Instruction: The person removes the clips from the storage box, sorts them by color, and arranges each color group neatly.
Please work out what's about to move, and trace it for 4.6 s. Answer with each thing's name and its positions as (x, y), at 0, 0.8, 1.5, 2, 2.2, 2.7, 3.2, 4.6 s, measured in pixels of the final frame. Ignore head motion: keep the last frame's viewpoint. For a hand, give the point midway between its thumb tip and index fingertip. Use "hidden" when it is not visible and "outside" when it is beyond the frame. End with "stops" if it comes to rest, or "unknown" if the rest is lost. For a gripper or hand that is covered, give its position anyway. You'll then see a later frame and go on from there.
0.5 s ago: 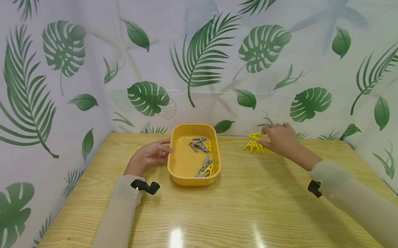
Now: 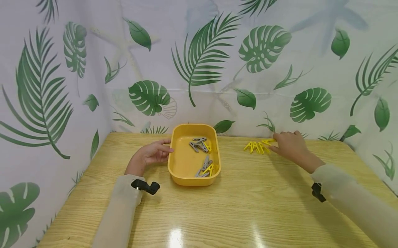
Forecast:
yellow clothespin: (208, 169) (208, 169) (208, 169) (208, 169) (208, 169) (208, 169) (208, 169) (200, 166)
right hand: (273, 143) (276, 146) (274, 152) (273, 152) (273, 151) (249, 139) (215, 151) (207, 164)

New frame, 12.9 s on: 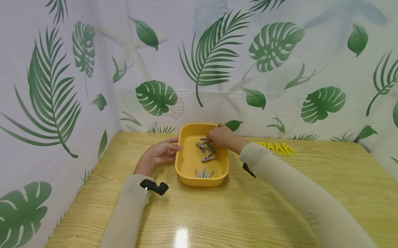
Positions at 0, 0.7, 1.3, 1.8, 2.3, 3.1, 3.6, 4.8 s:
yellow clothespin: (214, 145) (215, 148) (210, 150) (205, 149) (207, 143) (228, 129) (266, 130) (300, 144)
right hand: (217, 141) (217, 143) (217, 145) (214, 147) (216, 143) (235, 132) (268, 133) (300, 146)

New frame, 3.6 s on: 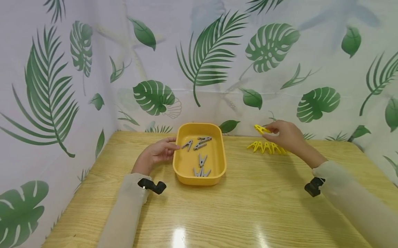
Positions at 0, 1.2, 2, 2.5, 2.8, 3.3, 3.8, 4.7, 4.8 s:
yellow clothespin: (262, 130) (296, 143) (293, 147) stops
right hand: (264, 132) (296, 146) (293, 149) (292, 150) (292, 151) (293, 150) (293, 144) (237, 133) (231, 135)

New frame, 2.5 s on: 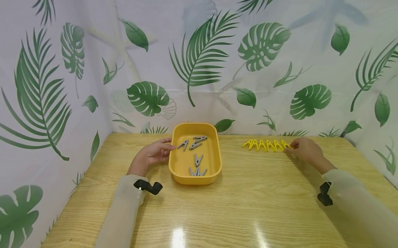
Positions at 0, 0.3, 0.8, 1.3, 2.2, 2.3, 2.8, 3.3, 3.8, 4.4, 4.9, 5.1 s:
right hand: (286, 147) (286, 148) (287, 147) (287, 141) (232, 132) (226, 134) (209, 150) (204, 155) stops

